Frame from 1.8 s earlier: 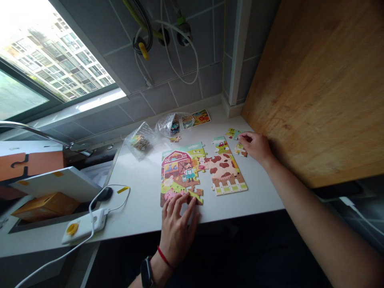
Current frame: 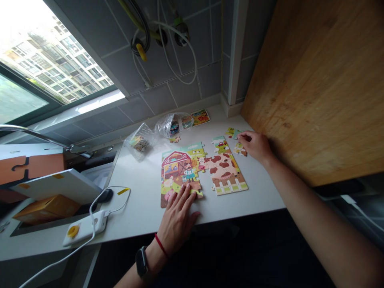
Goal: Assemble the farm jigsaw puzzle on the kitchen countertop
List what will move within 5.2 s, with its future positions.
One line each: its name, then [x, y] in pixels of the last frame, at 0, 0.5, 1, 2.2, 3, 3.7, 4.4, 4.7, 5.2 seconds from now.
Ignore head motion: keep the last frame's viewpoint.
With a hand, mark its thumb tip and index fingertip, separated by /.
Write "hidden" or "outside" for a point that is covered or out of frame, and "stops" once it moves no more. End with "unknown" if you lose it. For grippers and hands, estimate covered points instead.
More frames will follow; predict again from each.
light blue sky puzzle piece: [236, 134] [236, 134] [236, 134] [236, 134] [238, 135] [232, 132] [208, 139] [209, 144] [207, 144]
left hand: [196, 210]/[197, 192] [199, 220]/[198, 194] [200, 222]/[198, 194] [192, 157]/[194, 154] [187, 156]/[191, 156] stops
right hand: [239, 137]/[237, 138] [239, 137]/[237, 138] [239, 137]/[237, 138] [241, 136]/[240, 136] [240, 135]/[237, 134] [235, 132]/[231, 132] [210, 144]/[200, 138] [211, 149]/[207, 141] [211, 149]/[208, 142]

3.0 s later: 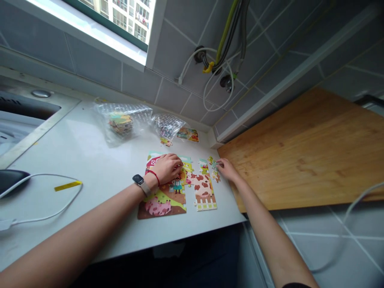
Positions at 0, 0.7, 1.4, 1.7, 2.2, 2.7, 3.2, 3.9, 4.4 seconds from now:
light blue sky puzzle piece: [214, 164] [213, 160] [196, 157] [194, 161] stops
right hand: [217, 165]/[215, 163] [217, 162]/[213, 160] [196, 162]/[190, 153] [195, 167]/[193, 158] [196, 166]/[193, 159] [196, 166]/[192, 159] [197, 164]/[195, 156] [201, 160]/[200, 155] [195, 161]/[202, 161]

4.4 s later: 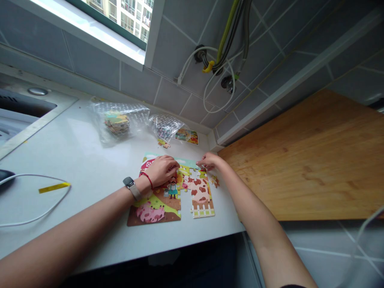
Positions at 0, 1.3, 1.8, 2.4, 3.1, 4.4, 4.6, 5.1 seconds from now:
yellow-green meadow puzzle piece: hidden [212, 164] [215, 163] [193, 172] stops
brown and green fence puzzle piece: [215, 181] [215, 181] [215, 181] hidden hidden [216, 180] [216, 179] [191, 205]
left hand: [178, 167]/[178, 170] [178, 176]/[180, 167] stops
right hand: [194, 165]/[201, 165] [210, 170]/[214, 166] [212, 167]/[213, 160] [197, 179]/[192, 172] [193, 176]/[189, 173] [215, 184]/[217, 177] [218, 181]/[218, 175] [199, 197]/[185, 189]

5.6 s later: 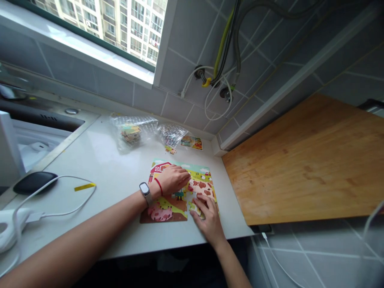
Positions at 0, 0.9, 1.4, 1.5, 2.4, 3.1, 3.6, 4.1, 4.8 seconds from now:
yellow and pink puzzle piece: [170, 150] [170, 150] [170, 150] [170, 150] [170, 150] [170, 150] [168, 147] [176, 153] [188, 195]
left hand: [190, 177]/[185, 182] [178, 223]/[185, 218] [190, 238]/[199, 219] [192, 243]/[200, 218] [189, 234]/[196, 218] [175, 155]/[177, 152] [169, 151]/[173, 146] [182, 155]/[178, 153] [195, 191]/[192, 189]
right hand: [194, 209]/[193, 199] [196, 217]/[198, 200] [211, 212]/[205, 208] [213, 213]/[206, 208] [209, 221]/[205, 212] [208, 230]/[204, 215] [207, 225]/[204, 215] [208, 221]/[204, 215] [208, 221]/[204, 214]

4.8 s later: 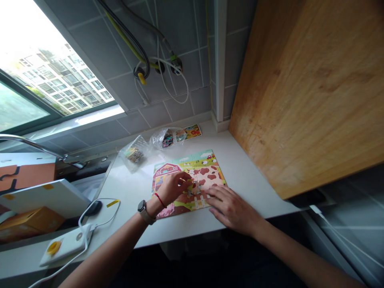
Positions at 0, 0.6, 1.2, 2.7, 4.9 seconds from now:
left hand: [191, 181]/[190, 181] [187, 193]/[191, 190] [188, 195]/[194, 191] [202, 186]/[203, 185] [183, 171]/[186, 171]
right hand: [211, 209]/[204, 202] [211, 208]/[205, 202] [211, 208]/[204, 201] [213, 206]/[205, 202] [151, 137]/[154, 133]

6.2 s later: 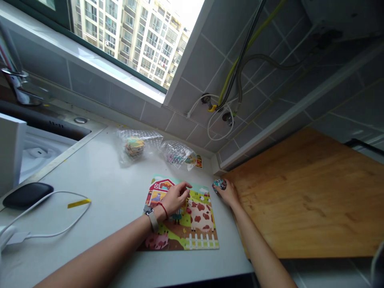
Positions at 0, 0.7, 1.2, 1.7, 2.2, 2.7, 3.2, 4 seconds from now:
stack of purple and turquoise puzzle pieces: [176, 158] [176, 158] [176, 158] [176, 158] [176, 158] [176, 159] [177, 159] [216, 195]
right hand: [216, 186]/[221, 180] [217, 179]/[216, 179] [222, 180]/[217, 176] [215, 184]/[215, 176] [214, 184]/[213, 175] unknown

